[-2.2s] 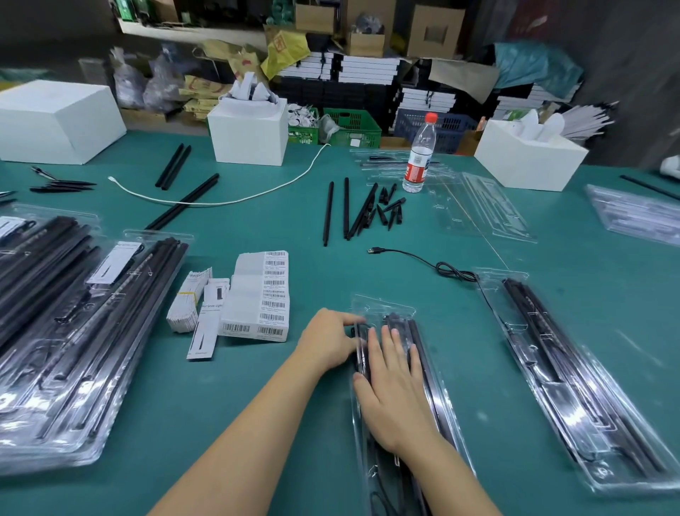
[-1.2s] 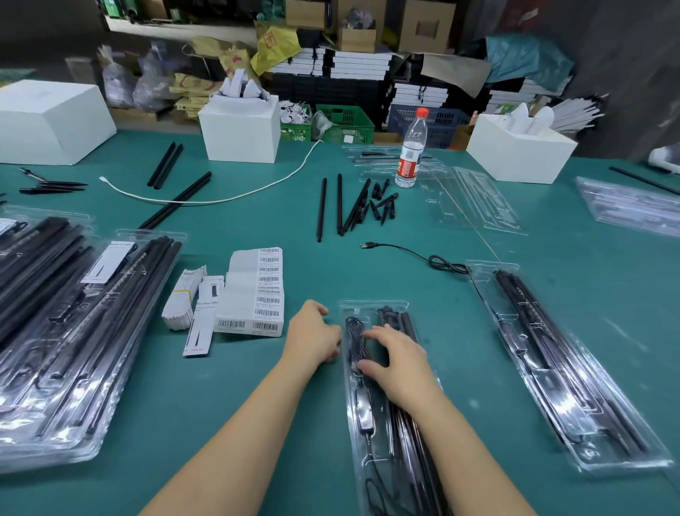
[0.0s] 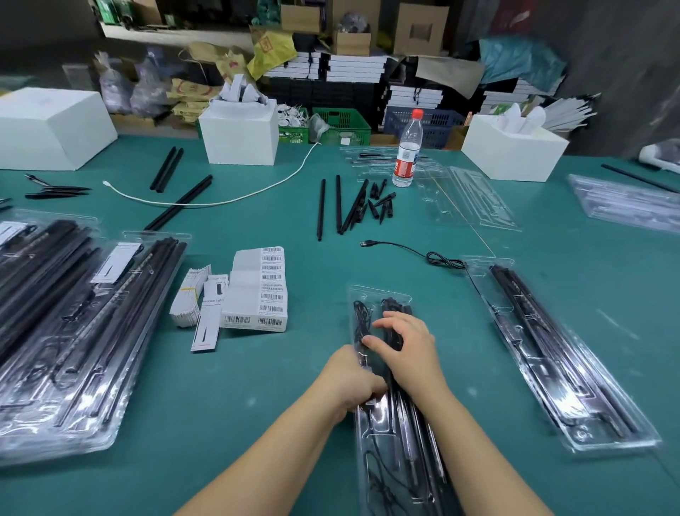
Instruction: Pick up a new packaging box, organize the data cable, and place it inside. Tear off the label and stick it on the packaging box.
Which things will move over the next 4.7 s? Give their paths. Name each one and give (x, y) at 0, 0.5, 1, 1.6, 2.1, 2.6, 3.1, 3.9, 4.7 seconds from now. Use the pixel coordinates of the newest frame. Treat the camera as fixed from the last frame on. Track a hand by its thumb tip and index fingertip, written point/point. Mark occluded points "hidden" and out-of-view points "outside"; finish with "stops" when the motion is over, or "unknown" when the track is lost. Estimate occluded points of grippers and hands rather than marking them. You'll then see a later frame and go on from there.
clear blister pack with black rods and cable: (397, 404) (383, 357) (371, 365) (372, 359) (377, 355) (373, 376) (370, 382) stops
left hand: (378, 392)/(376, 372) (356, 341)/(343, 321) (351, 348)/(342, 326) (355, 346)/(348, 325) (358, 339)/(345, 320) (354, 352)/(322, 335) (267, 305)/(261, 313) (206, 327)/(190, 314) (258, 290)/(256, 297)
right hand: (363, 337)/(370, 326) (382, 342)/(373, 349) (385, 339)/(358, 348) (400, 317)/(355, 335) (404, 313)/(360, 330) (367, 350)/(375, 318) (365, 348)/(363, 329) (349, 361)/(344, 363) (308, 346)/(339, 343)

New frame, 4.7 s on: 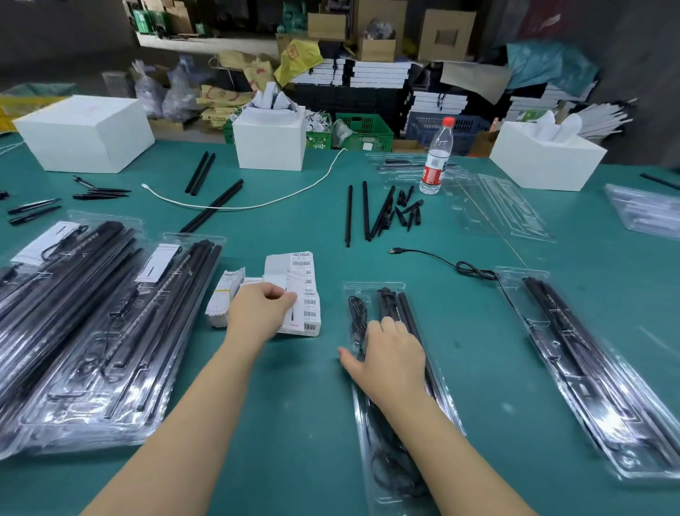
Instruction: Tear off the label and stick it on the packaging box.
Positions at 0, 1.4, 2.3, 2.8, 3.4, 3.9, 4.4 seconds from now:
small white product card: hidden (341, 312) (343, 313) (344, 312) (361, 314) stops
left hand: (292, 294)/(290, 301) (334, 318)/(341, 313) (338, 319)/(343, 307) (333, 312)/(342, 307) (352, 293)/(356, 304) (358, 306)/(356, 307) (351, 310)/(346, 309)
right hand: (340, 352)/(371, 351) (359, 336)/(370, 343) (351, 344)/(371, 343) (356, 341)/(370, 333) (357, 337)/(369, 329) (355, 335)/(369, 329) (366, 343)/(369, 340)

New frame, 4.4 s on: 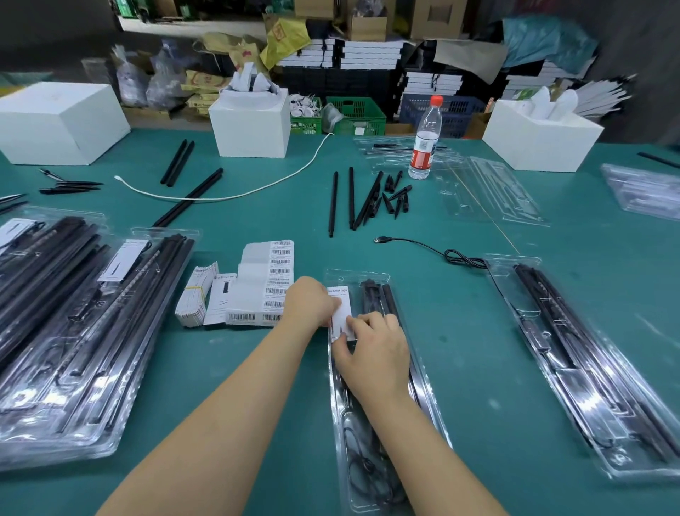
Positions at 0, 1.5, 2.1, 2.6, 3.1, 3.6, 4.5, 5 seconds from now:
clear blister pack with black rods and cable: (382, 383) (384, 385) (371, 354) (369, 349) (377, 342) stops
small white product card: (341, 312) (342, 311) (327, 283) (334, 279) (345, 271) (337, 275) stops
left hand: (332, 305)/(325, 304) (354, 323)/(330, 338) (336, 299)/(330, 301) (341, 301)/(333, 287) (355, 331)/(358, 315) (354, 331)/(340, 323) (351, 333)/(348, 329) (353, 335)/(349, 330)
right hand: (346, 339)/(349, 337) (364, 371)/(353, 357) (392, 318)/(398, 301) (380, 340)/(351, 345) (396, 319)/(363, 326) (392, 320)/(355, 334) (388, 314)/(348, 330) (398, 306)/(354, 329)

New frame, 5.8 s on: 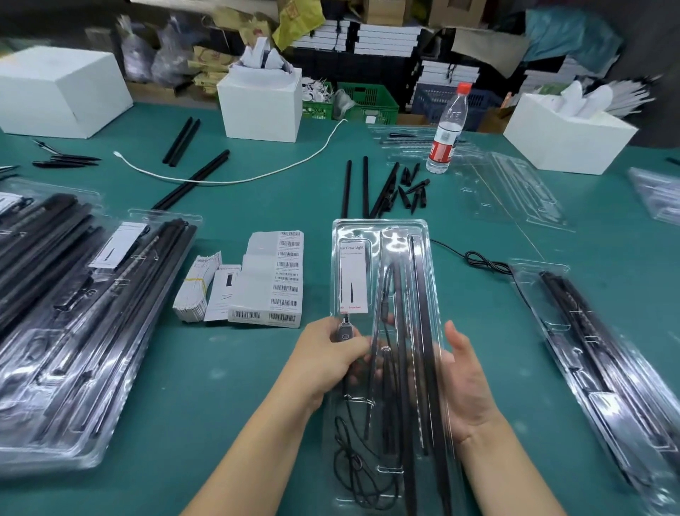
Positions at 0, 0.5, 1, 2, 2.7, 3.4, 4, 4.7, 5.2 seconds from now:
clear blister pack with black rods and cable: (387, 357) (398, 362) (415, 374) (410, 397) (410, 396) (388, 375) (408, 344) (373, 337) (361, 349)
small white product card: (353, 277) (369, 283) (392, 292) (369, 329) (369, 328) (343, 295) (368, 282) (398, 265) (388, 271)
left hand: (371, 344)/(360, 347) (376, 359)/(369, 355) (382, 370)/(385, 361) (373, 324)/(377, 328) (375, 324)/(374, 331) (345, 298)/(351, 317) (339, 296)/(352, 284) (371, 319)/(355, 307) (379, 331)/(376, 297)
right hand: (435, 321)/(374, 324) (431, 312)/(386, 334) (395, 246)/(402, 258) (354, 281)/(361, 286) (357, 279)/(372, 284) (350, 265)/(373, 294) (377, 301)/(376, 293) (388, 316)/(387, 299) (379, 327)/(376, 321)

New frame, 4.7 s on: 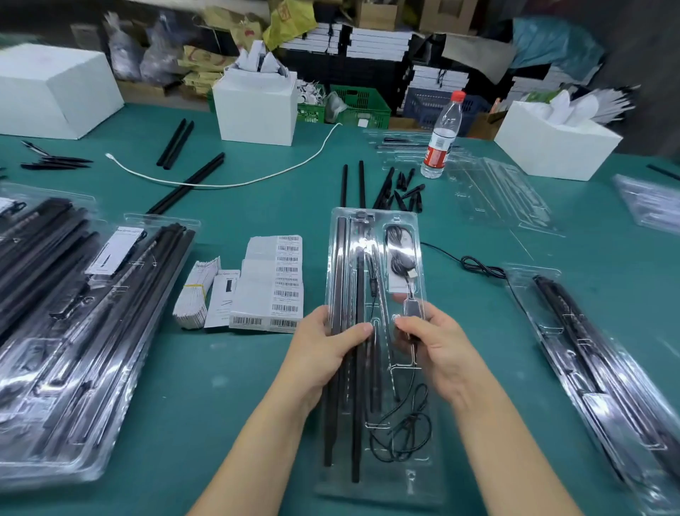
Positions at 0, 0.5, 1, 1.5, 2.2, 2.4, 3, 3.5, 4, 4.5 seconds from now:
clear blister pack with black rods and cable: (375, 343) (363, 356) (365, 370) (367, 373) (368, 378) (370, 378) (375, 362) (358, 346) (390, 311) (352, 280)
small white product card: (399, 271) (389, 277) (386, 294) (385, 296) (386, 300) (390, 301) (393, 279) (337, 268) (376, 241) (307, 235)
left hand: (374, 325)/(357, 313) (382, 337)/(379, 303) (381, 339)/(382, 337) (384, 340)/(382, 341) (382, 344)/(381, 346) (387, 344)/(386, 348) (384, 316)/(393, 313) (327, 330)/(343, 330) (375, 362)/(371, 374) (365, 320)/(357, 329)
right hand: (390, 321)/(389, 305) (382, 333)/(378, 327) (393, 330)/(374, 330) (394, 334)/(373, 331) (391, 339)/(377, 339) (394, 339)/(381, 338) (419, 309)/(392, 305) (405, 320)/(417, 300) (402, 329)/(402, 316) (361, 353)/(359, 370)

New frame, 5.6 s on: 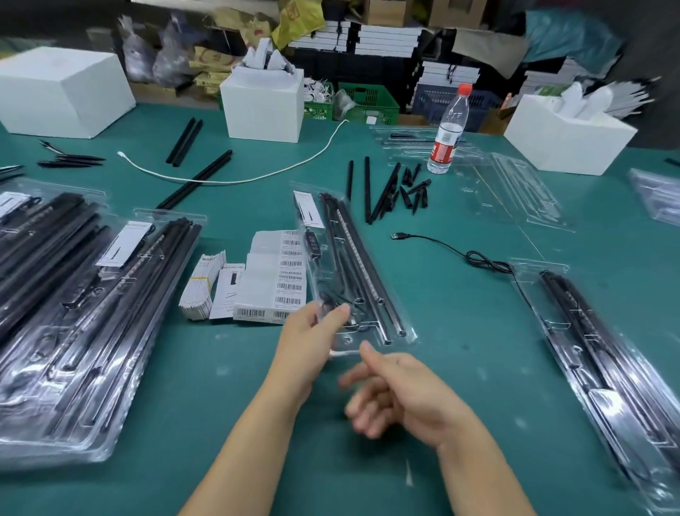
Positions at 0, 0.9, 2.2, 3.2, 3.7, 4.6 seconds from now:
clear blister pack with black rods and cable: (346, 268) (371, 312) (365, 330) stops
small white product card: (308, 210) (395, 253) (370, 271) (370, 271) (370, 271) hidden
barcode label sheet: (273, 278) (273, 278) (273, 278) (300, 278) (314, 279) (328, 280)
left hand: (347, 305)/(339, 326) (393, 351)/(394, 315) (264, 300)/(263, 278) (279, 286)/(284, 272) (293, 299)/(297, 294) (303, 305)/(305, 303)
right hand: (355, 341)/(340, 383) (394, 322)/(380, 324) (387, 346)/(402, 333) (323, 293)/(325, 292) (320, 308)/(309, 307) (321, 304)/(307, 302)

